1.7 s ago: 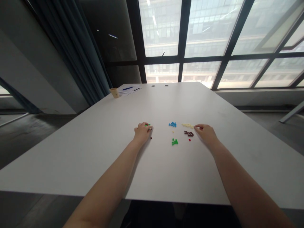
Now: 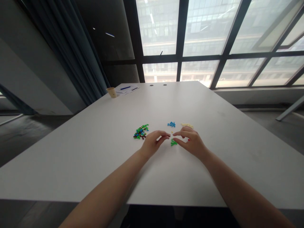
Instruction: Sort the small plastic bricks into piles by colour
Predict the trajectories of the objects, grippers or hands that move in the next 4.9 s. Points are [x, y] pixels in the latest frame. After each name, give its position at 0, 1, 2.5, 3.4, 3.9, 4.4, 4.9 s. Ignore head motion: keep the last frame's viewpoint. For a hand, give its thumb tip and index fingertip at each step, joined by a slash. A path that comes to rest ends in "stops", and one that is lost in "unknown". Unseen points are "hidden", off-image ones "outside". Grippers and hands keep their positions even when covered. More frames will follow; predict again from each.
small cream brick: [171, 136] [188, 127] hidden hidden hidden hidden hidden
small brown brick: hidden hidden [167, 138] [171, 140] [171, 140] [197, 132] [195, 134]
left hand: [168, 137]/[169, 137] [164, 133]/[163, 129] [167, 138]/[166, 135] [171, 140]/[169, 137] [171, 140]/[170, 140] [163, 133]/[161, 131] [152, 126]/[151, 125]
right hand: [174, 139]/[173, 137] [190, 128]/[189, 129] [191, 127]/[190, 128] [186, 131]/[182, 131] [172, 144]/[170, 140] [198, 132]/[198, 130] [196, 134]/[196, 132]

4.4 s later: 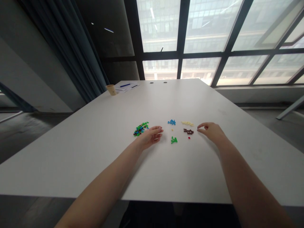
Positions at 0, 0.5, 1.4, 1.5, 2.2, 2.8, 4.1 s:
small blue brick: hidden hidden hidden hidden [167, 129] [169, 133] [179, 125]
left hand: [163, 130]/[161, 128] [152, 123]/[151, 122] [147, 128]/[149, 129] [147, 128]/[149, 129] [165, 131]/[168, 131] [168, 136]/[170, 134] [158, 126]/[156, 123]
right hand: [198, 129]/[198, 128] [197, 131]/[196, 130] [197, 127]/[197, 128] [197, 127]/[197, 128] [192, 127]/[191, 128] [190, 127]/[189, 129] [180, 127]/[179, 125]

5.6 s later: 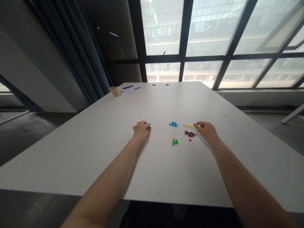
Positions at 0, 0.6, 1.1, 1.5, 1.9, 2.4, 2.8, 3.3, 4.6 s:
small cream brick: hidden [166, 130] [171, 134] [172, 135] [181, 128] [197, 129] hidden hidden hidden
small cream brick: hidden hidden hidden hidden hidden hidden hidden [162, 128] [171, 137]
left hand: [149, 129]/[151, 129] [165, 132]/[167, 132] [172, 136]/[171, 135] [171, 136]/[171, 136] [166, 133]/[166, 132] [151, 130]/[153, 130] [150, 128]/[152, 130] [162, 129]/[161, 128] [171, 137]/[171, 138]
right hand: [195, 124]/[195, 126] [186, 127]/[184, 128] [174, 136]/[173, 136] [174, 136]/[173, 135] [182, 129]/[181, 130] [198, 129]/[199, 129] [198, 127]/[198, 127] [198, 126]/[196, 125] [175, 138]/[172, 138]

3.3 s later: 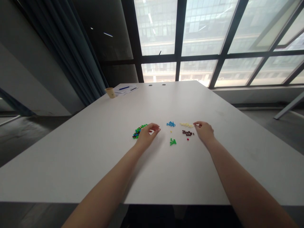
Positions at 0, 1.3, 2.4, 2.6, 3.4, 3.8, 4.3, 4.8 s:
small cream brick: [160, 129] [169, 137] [170, 137] [183, 124] [196, 124] hidden hidden hidden
left hand: [160, 130]/[159, 129] [169, 138]/[169, 138] [168, 138]/[171, 133] [166, 135]/[168, 129] [159, 130]/[159, 127] [140, 125]/[144, 123] [146, 129]/[147, 128] [166, 136]/[169, 129]
right hand: [196, 126]/[194, 125] [173, 138]/[170, 138] [172, 137]/[169, 137] [186, 126]/[184, 126] [199, 125]/[197, 123] [199, 124]/[197, 121] [190, 125]/[192, 126] [173, 137]/[171, 133]

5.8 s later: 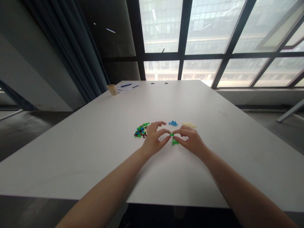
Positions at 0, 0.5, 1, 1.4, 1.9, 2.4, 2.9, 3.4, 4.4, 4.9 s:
small green brick: [172, 135] [178, 146] hidden hidden hidden hidden hidden hidden hidden hidden
small green brick: hidden hidden hidden hidden hidden [167, 133] [172, 139] [173, 140] [180, 144] [179, 144]
left hand: [170, 136]/[171, 134] [163, 132]/[165, 128] [140, 119]/[142, 117] [150, 128]/[150, 128] [150, 126]/[152, 128] [167, 132]/[166, 130] [171, 138]/[169, 133] [173, 139]/[172, 136] [167, 132]/[165, 131] [148, 125]/[149, 121]
right hand: [175, 136]/[172, 134] [179, 147]/[177, 146] [180, 141]/[179, 144] [186, 134]/[184, 137] [195, 125]/[193, 126] [191, 126]/[190, 127] [185, 131]/[180, 126] [175, 141]/[171, 139] [182, 144]/[180, 144] [184, 137]/[184, 139]

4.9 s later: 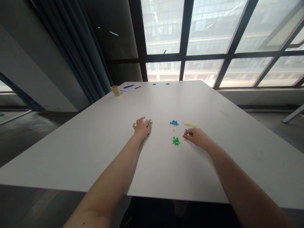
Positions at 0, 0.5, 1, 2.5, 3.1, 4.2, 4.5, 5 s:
small green brick: hidden hidden [154, 124] [183, 138] hidden hidden hidden hidden
small brown brick: hidden hidden hidden hidden [148, 135] [171, 138] stops
left hand: [149, 124]/[151, 121] [149, 126]/[152, 127] [154, 125]/[156, 125] [154, 126]/[157, 128] [146, 136]/[148, 136] [168, 138]/[169, 136] [168, 138]/[170, 137] [170, 139]/[172, 139]
right hand: [184, 136]/[184, 138] [184, 134]/[185, 137] [185, 134]/[186, 137] [184, 138]/[183, 139] [184, 136]/[185, 137] [185, 133]/[187, 137] [182, 131]/[182, 132] [173, 139]/[170, 138]

